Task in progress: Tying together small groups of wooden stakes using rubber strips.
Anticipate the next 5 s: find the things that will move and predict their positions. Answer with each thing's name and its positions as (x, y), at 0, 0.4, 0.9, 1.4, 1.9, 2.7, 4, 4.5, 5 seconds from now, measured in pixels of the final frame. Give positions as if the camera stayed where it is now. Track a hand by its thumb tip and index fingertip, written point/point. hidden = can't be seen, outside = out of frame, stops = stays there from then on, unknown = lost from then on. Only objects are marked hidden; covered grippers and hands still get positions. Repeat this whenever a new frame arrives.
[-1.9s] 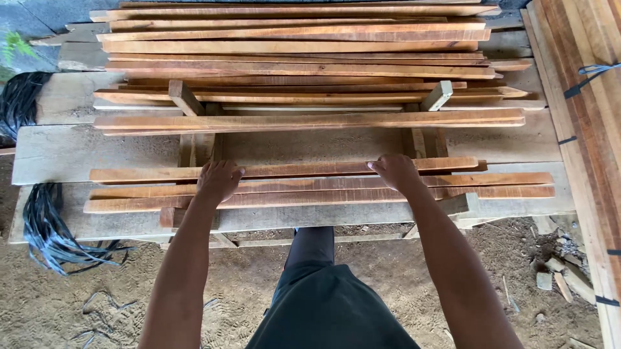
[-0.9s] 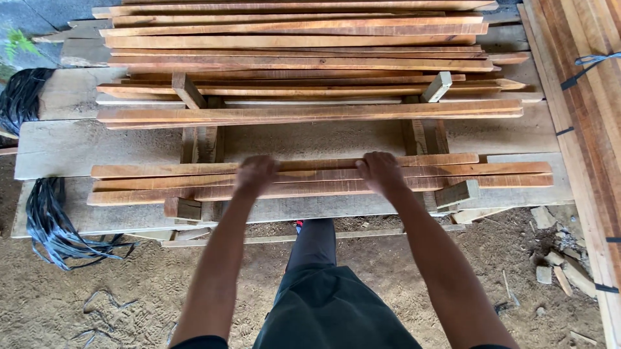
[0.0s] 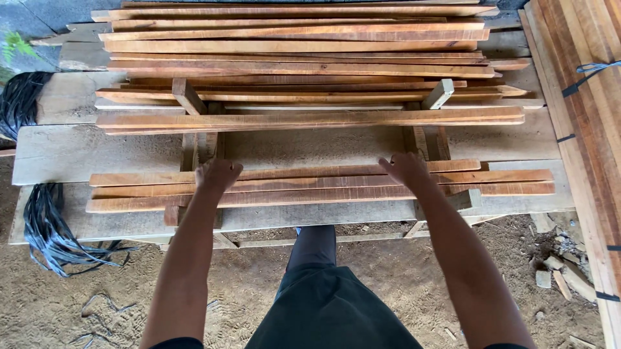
small stack of long wooden stakes: (310, 119) (312, 116) (307, 118) (307, 111) (313, 129) (312, 158) (308, 157) stops
left hand: (235, 163)/(229, 176) (250, 129)/(246, 115) (253, 131)/(247, 119) (267, 121)/(248, 117) (257, 127)/(248, 134) (252, 156)/(244, 161) (254, 175)/(245, 156) (259, 175)/(253, 155) (259, 178)/(257, 157)
right hand: (378, 162)/(393, 167) (376, 131)/(380, 117) (370, 130)/(371, 118) (360, 114)/(372, 113) (364, 128)/(375, 129) (366, 158)/(376, 156) (371, 169)/(384, 149) (366, 174)/(377, 153) (282, 175)/(290, 153)

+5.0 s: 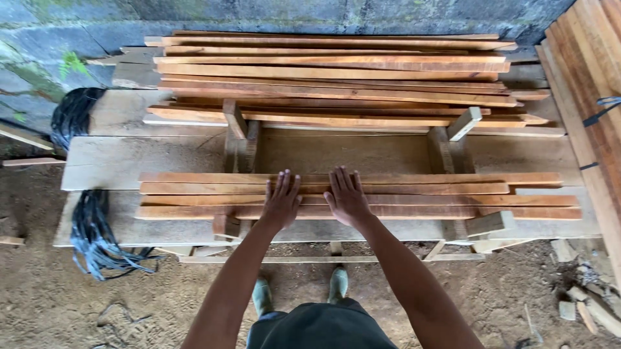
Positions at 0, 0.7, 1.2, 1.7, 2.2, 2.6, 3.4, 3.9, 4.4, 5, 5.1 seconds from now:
bundle of wooden stakes: (349, 195) (347, 189) (338, 189) (344, 192) (336, 194) (314, 197) (306, 194) (310, 197) stops
left hand: (300, 196)/(299, 176) (212, 187)/(205, 166) (206, 187)/(202, 169) (210, 199)/(202, 178) (211, 212)/(201, 190) (136, 182)/(150, 171) (146, 181)/(154, 170) (152, 182)/(156, 171) (149, 182)/(160, 172) stops
right hand: (324, 194)/(330, 174) (300, 185)/(310, 168) (300, 185)/(308, 168) (299, 185)/(307, 169) (295, 183)/(307, 170) (258, 186)/(274, 171) (252, 186)/(267, 168) (251, 186)/(266, 169) (257, 181)/(270, 172) (258, 174)/(266, 172) (257, 175)/(265, 172)

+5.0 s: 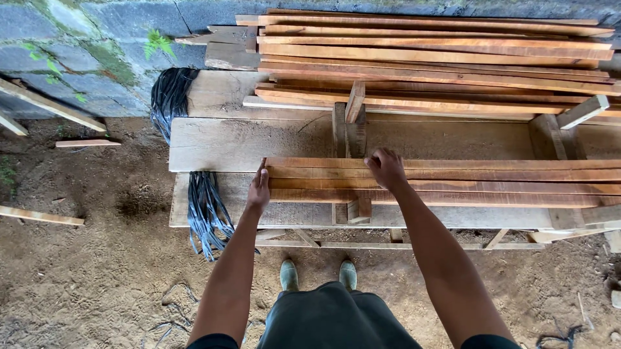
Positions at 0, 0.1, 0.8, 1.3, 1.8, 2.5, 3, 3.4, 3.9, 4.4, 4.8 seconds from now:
bundle of wooden stakes: (451, 182) (448, 182) (450, 182) (454, 179) (457, 182) (444, 180) (438, 179) (446, 179) (454, 182) stops
black rubber strip: hidden hidden hidden hidden hidden hidden (213, 188) (292, 131) (346, 155) (379, 142) (398, 143)
left hand: (264, 169)/(267, 159) (264, 169)/(267, 159) (287, 174)/(287, 153) (312, 188)/(300, 165) (312, 193)/(305, 167) (236, 192)/(218, 187) (223, 175)/(225, 180) (296, 147)/(298, 146) (352, 155)/(351, 163) (339, 115)/(355, 123) (312, 115)/(327, 118)
right hand: (366, 161)/(373, 159) (366, 162)/(372, 159) (362, 166)/(369, 155) (357, 175)/(369, 153) (331, 187)/(343, 167) (333, 177)/(351, 165) (335, 173)/(349, 165) (335, 172)/(349, 167) (349, 174)/(342, 182) (429, 175)/(427, 170) (510, 174)/(507, 171)

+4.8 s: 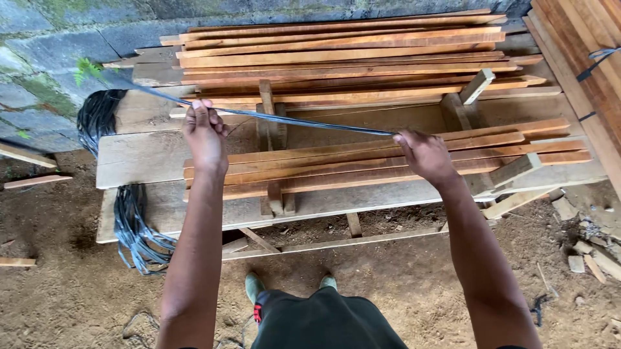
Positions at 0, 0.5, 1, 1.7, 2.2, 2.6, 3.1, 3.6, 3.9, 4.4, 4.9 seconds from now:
black rubber strip: (286, 120) (287, 119) (249, 110) (325, 102) (369, 82) (361, 104) (337, 132) (333, 142) (336, 143) (330, 156) (337, 156)
left hand: (193, 102)/(209, 103) (196, 110)/(211, 113) (256, 111)/(270, 117) (269, 106)/(281, 108) (322, 146)/(325, 148) (342, 194)/(342, 196) (339, 196)/(340, 195) (336, 199)/(319, 200) (330, 198)/(325, 205) (335, 204)/(334, 202) (333, 202)/(332, 203)
right hand: (399, 138)/(399, 137) (431, 129)/(430, 127) (332, 124)/(328, 107) (362, 102)/(358, 101) (382, 81)/(377, 80) (368, 99)/(364, 102) (344, 125)/(341, 128) (347, 139)/(345, 141) (345, 138)/(346, 139) (330, 152)/(333, 157) (343, 183)/(340, 164)

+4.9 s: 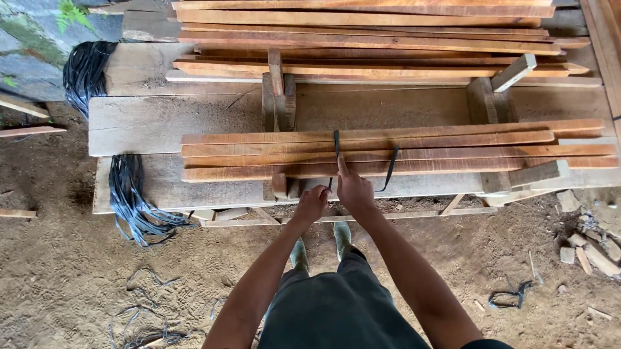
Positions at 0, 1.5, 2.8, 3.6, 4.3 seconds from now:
black rubber strip: (337, 145) (328, 166) (324, 156) (320, 158) (316, 155)
left hand: (330, 193)/(329, 193) (323, 210)/(324, 212) (327, 182)/(323, 187) (316, 144)/(318, 157) (299, 126)/(311, 132)
right hand: (341, 176)/(340, 156) (338, 202)/(329, 193) (332, 179)/(339, 186) (319, 138)/(321, 142) (344, 111)/(331, 117)

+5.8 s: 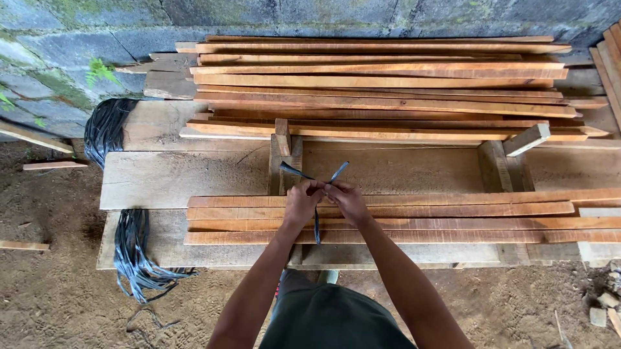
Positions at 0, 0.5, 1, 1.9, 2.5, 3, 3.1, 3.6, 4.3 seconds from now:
black rubber strip: (316, 208) (320, 206) (326, 204) (319, 201) (310, 201) (320, 193) stops
left hand: (320, 189)/(322, 186) (326, 186)/(329, 197) (324, 195)/(321, 194) (314, 180)/(314, 187) (314, 184)/(316, 183) (312, 184)/(311, 187) (312, 183)/(309, 187) (312, 177)/(312, 185) (306, 179)/(313, 192)
right hand: (327, 185)/(324, 190) (335, 178)/(339, 187) (332, 181)/(334, 187) (327, 178)/(326, 184) (308, 177)/(309, 184) (318, 152)/(320, 161) (318, 166)/(319, 173) (320, 180)/(321, 182) (319, 177)/(321, 182)

